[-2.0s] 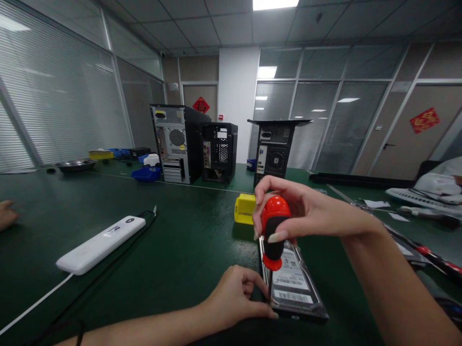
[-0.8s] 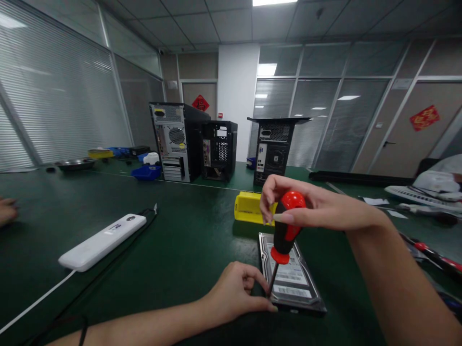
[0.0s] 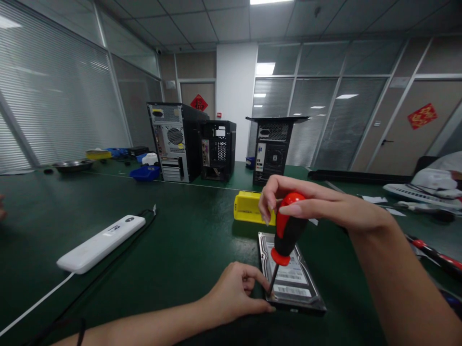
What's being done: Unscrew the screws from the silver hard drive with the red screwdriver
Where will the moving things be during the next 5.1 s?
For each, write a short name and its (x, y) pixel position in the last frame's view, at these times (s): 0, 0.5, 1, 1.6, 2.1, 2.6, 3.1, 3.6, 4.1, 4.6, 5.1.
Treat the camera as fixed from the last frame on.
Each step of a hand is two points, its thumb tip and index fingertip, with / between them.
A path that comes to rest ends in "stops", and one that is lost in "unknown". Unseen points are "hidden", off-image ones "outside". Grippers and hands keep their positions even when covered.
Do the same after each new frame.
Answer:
red and black screwdriver: (285, 240) (284, 247) (289, 242) (289, 242) (294, 245) (290, 239) (279, 243) stops
left hand: (278, 317)/(271, 296) (277, 317)/(270, 297) (278, 316)/(269, 298) (280, 313)/(269, 298) stops
right hand: (283, 213)/(272, 211) (303, 219)/(285, 216) (284, 215)/(268, 213) (285, 226)/(271, 220) (293, 231)/(267, 206) (278, 220)/(263, 200) (285, 242)/(263, 210) (291, 237)/(269, 214) (265, 213)/(273, 217) (273, 220)/(268, 223) (281, 232)/(266, 215)

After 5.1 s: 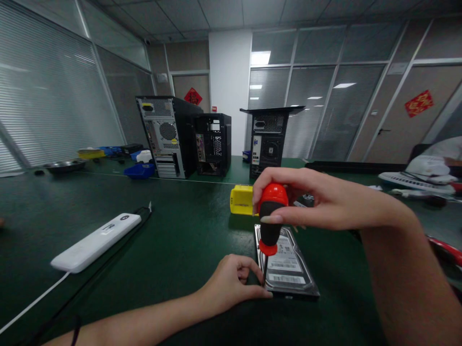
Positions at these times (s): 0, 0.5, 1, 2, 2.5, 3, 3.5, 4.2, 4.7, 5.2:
right hand: (270, 223)/(255, 207) (266, 232)/(249, 209) (269, 219)/(252, 205) (268, 215)/(255, 201) (262, 216)/(258, 204) (266, 204)/(251, 198) (267, 201)/(247, 199) (267, 204)/(252, 192) (264, 208)/(249, 198) (268, 206)/(257, 199)

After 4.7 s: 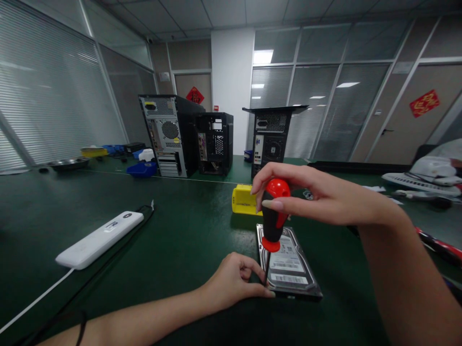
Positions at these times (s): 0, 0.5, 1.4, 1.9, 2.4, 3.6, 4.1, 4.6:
right hand: (267, 208)/(252, 197) (271, 206)/(259, 198) (272, 206)/(260, 199) (273, 205)/(261, 199) (284, 220)/(265, 208) (268, 212)/(252, 198) (260, 222)/(252, 207) (256, 221)/(246, 205)

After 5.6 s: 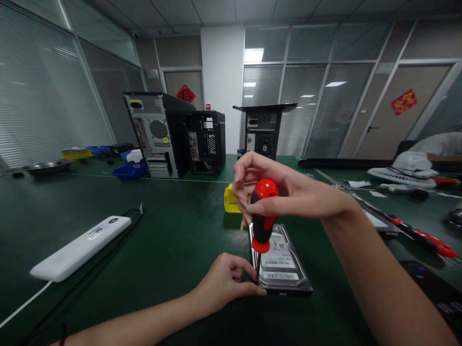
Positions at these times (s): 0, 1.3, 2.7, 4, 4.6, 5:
right hand: (249, 215)/(237, 185) (248, 219)/(242, 214) (256, 225)/(231, 207) (255, 235)/(243, 212) (254, 237)/(238, 208) (252, 239)/(239, 208)

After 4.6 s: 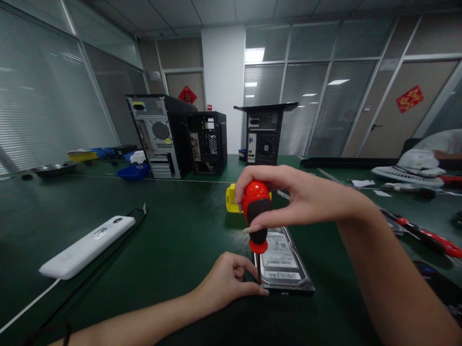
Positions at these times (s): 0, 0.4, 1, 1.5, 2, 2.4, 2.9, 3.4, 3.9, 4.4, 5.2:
red and black screwdriver: (258, 230) (257, 230) (261, 231) (263, 234) (262, 233) (265, 237) (268, 231) (263, 234) (263, 230) stops
right hand: (254, 236)/(238, 207) (252, 237)/(239, 207) (247, 221)/(239, 204) (255, 224)/(247, 217) (260, 224)/(246, 212) (270, 228)/(254, 220) (251, 216)/(252, 214) (263, 218)/(253, 215) (265, 216)/(244, 202) (258, 223)/(247, 209) (257, 221)/(247, 207)

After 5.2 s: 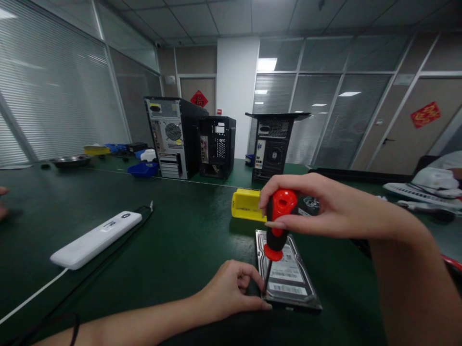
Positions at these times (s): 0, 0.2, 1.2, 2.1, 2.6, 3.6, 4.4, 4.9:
right hand: (273, 230)/(261, 214) (271, 229)/(260, 214) (270, 226)/(260, 208) (270, 223)/(261, 207) (270, 225)/(260, 207) (262, 226)/(263, 208) (264, 228)/(256, 206) (267, 222)/(247, 203)

